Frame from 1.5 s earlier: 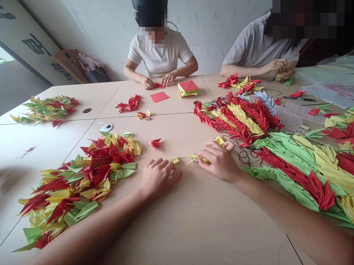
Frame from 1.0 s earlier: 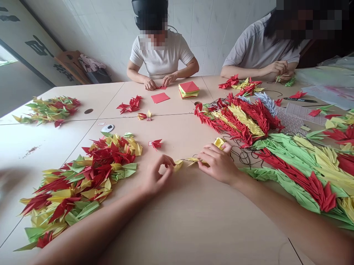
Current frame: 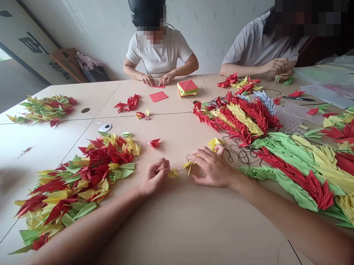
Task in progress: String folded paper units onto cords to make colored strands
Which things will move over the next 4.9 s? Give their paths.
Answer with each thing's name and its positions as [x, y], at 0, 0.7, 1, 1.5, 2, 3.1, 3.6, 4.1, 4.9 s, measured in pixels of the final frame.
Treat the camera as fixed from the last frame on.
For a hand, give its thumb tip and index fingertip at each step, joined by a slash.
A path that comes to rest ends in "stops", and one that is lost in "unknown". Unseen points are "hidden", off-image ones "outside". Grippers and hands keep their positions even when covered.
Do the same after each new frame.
left hand: [171, 167]/[158, 174] [160, 169]/[148, 177] [157, 163]/[146, 171] [165, 170]/[163, 152] [186, 179]/[188, 159] [176, 172]/[177, 175] [180, 176]/[184, 174] [189, 185]/[183, 167] [178, 173]/[177, 177]
right hand: [192, 174]/[190, 161] [191, 167]/[188, 168] [188, 170]/[182, 162] [207, 149]/[200, 152] [199, 157]/[195, 157] [197, 160]/[195, 164] [188, 173]/[187, 171] [186, 173]/[182, 170] [200, 164]/[200, 169]

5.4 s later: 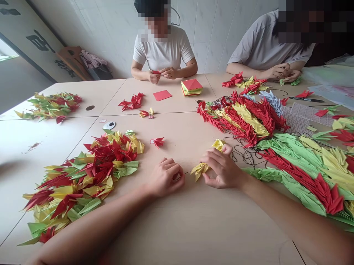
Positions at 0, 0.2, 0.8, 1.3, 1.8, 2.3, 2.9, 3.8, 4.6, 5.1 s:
yellow paper crane strand on black cord: [204, 166] [204, 163] [204, 161] [205, 163] [204, 164] [203, 165] [201, 167] [202, 162] [203, 158] [203, 158]
left hand: [181, 175]/[180, 178] [181, 176]/[180, 179] [180, 177]/[180, 180] [188, 186]/[184, 169] [182, 174]/[186, 175] [181, 175]/[184, 176] [177, 169]/[178, 171] [183, 172]/[187, 173] [182, 173]/[176, 182] [182, 173]/[177, 181]
right hand: [205, 171]/[200, 164] [201, 172]/[196, 168] [197, 171]/[197, 169] [201, 162]/[198, 165] [198, 163]/[197, 167] [200, 163]/[197, 167] [200, 166]/[198, 169] [193, 173]/[189, 170] [200, 162]/[200, 164] [193, 169]/[187, 166]

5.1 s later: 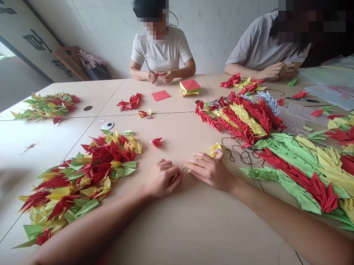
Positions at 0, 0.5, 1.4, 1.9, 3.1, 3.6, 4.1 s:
left hand: [180, 173]/[175, 181] [185, 179]/[182, 171] [165, 167]/[171, 157] [177, 180]/[169, 175] [177, 187]/[181, 190] [147, 155]/[144, 158] [175, 178]/[180, 163]
right hand: [191, 169]/[185, 166] [191, 170]/[187, 162] [190, 179]/[196, 182] [199, 175]/[201, 177] [187, 176]/[185, 177] [191, 173]/[188, 175] [191, 172]/[188, 171]

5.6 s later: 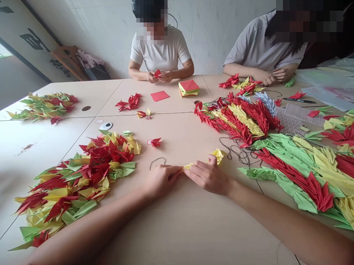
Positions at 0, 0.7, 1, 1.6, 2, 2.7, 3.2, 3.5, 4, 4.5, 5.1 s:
yellow paper crane strand on black cord: [200, 163] [200, 163] [200, 164] [197, 164] [195, 164] [196, 163] [188, 161] [189, 161] [192, 159] [192, 157] [191, 155]
left hand: [179, 171]/[184, 171] [179, 170]/[179, 171] [179, 169]/[181, 169] [178, 168]/[176, 174] [176, 166]/[172, 174] [179, 171]/[179, 157] [178, 167]/[180, 161] [178, 167]/[181, 163] [177, 167]/[181, 163] [174, 166]/[177, 162] [171, 164]/[175, 160]
right hand: [192, 170]/[186, 170] [188, 171]/[187, 161] [187, 171]/[185, 164] [191, 170]/[189, 166] [191, 169]/[190, 156] [212, 153]/[200, 152] [200, 158]/[187, 155] [197, 163]/[191, 150] [217, 145]/[200, 145] [211, 148]/[207, 149] [211, 149]/[202, 145]

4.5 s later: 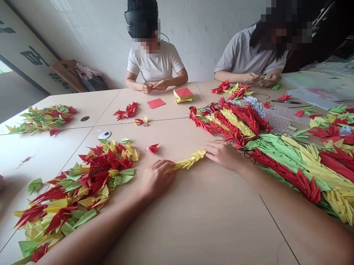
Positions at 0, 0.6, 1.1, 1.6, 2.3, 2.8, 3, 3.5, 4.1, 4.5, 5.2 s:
yellow paper crane strand on black cord: [189, 161] [188, 159] [187, 159] [187, 161] [186, 164] [185, 165] [186, 163] [185, 163] [183, 168] [182, 166] [183, 164]
left hand: [172, 170]/[175, 166] [169, 169]/[172, 164] [170, 168]/[172, 164] [170, 169]/[178, 162] [180, 180]/[181, 167] [187, 187]/[184, 169] [187, 187]/[184, 171] [184, 183]/[182, 171] [177, 173]/[173, 175] [174, 171]/[175, 173] [174, 172]/[180, 169]
right hand: [207, 151]/[203, 152] [207, 152]/[197, 149] [205, 151]/[198, 151] [203, 156]/[200, 156] [194, 169]/[188, 159] [188, 176]/[187, 161] [189, 177]/[186, 165] [196, 171]/[186, 165] [190, 169]/[185, 167] [193, 168]/[185, 169] [187, 177]/[181, 166]

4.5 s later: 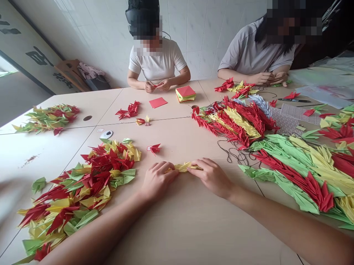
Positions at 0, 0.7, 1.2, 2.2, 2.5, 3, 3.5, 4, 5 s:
left hand: [176, 172]/[177, 174] [175, 173]/[182, 170] [193, 198]/[183, 173] [191, 193]/[184, 171] [191, 193]/[183, 170] [191, 194]/[182, 171] [190, 192]/[184, 170] [190, 191]/[185, 170] [165, 178]/[168, 166]
right hand: [196, 169]/[188, 170] [189, 178]/[183, 167] [186, 182]/[183, 169] [186, 182]/[181, 166] [185, 181]/[181, 166] [188, 180]/[182, 166] [187, 180]/[181, 167] [187, 180]/[182, 167] [198, 168]/[192, 160]

